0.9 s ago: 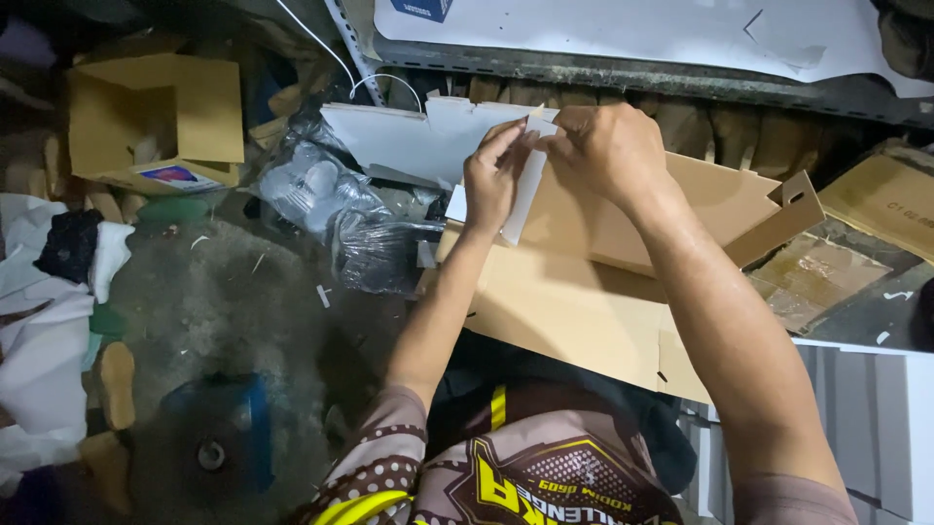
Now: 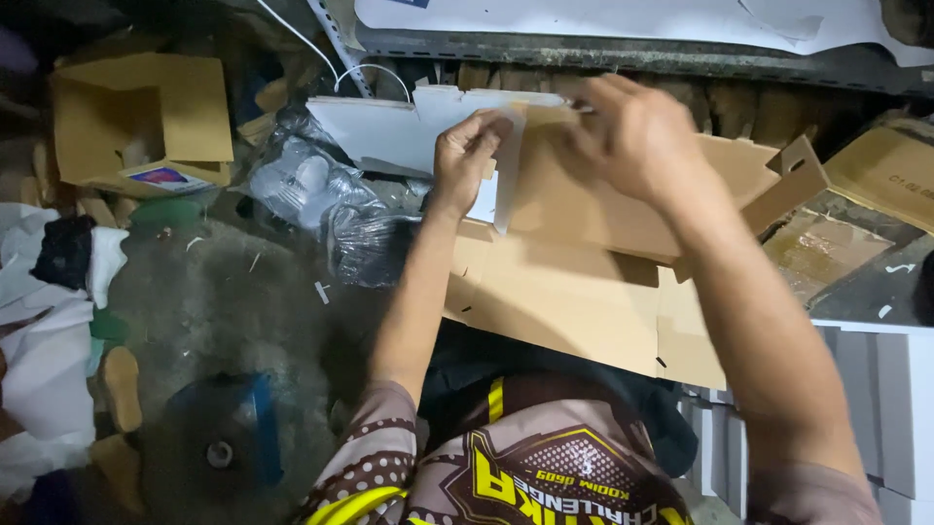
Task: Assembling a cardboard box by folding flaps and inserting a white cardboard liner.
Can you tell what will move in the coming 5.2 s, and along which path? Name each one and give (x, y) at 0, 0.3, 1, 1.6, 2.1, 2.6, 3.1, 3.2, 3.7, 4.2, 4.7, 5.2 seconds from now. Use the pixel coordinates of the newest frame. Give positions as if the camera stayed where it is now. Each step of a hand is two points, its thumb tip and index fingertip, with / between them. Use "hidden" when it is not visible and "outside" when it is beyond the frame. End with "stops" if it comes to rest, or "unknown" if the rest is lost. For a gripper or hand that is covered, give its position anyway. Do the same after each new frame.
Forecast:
brown and white cardboard box blank: (591, 245) (595, 246) (590, 229) (607, 232) stops
left hand: (502, 128)/(509, 114) (546, 151)/(524, 84) (515, 139)/(487, 162) (515, 140)/(511, 144) (522, 120)/(522, 116) (520, 127)/(521, 124) (520, 132)/(522, 129) (519, 132)/(519, 133) (515, 133)/(519, 126) (516, 135)/(520, 126) (517, 132)/(517, 130) (512, 132)/(470, 148)
right hand: (567, 129)/(563, 87) (604, 127)/(611, 130) (720, 168)/(731, 137) (782, 185)/(774, 176) (782, 177)/(771, 175) (755, 200)/(752, 189) (758, 198)/(749, 190) (729, 211)/(747, 193) (761, 185)/(753, 205) (751, 181)/(748, 187) (752, 198)/(755, 180) (751, 161)/(744, 148)

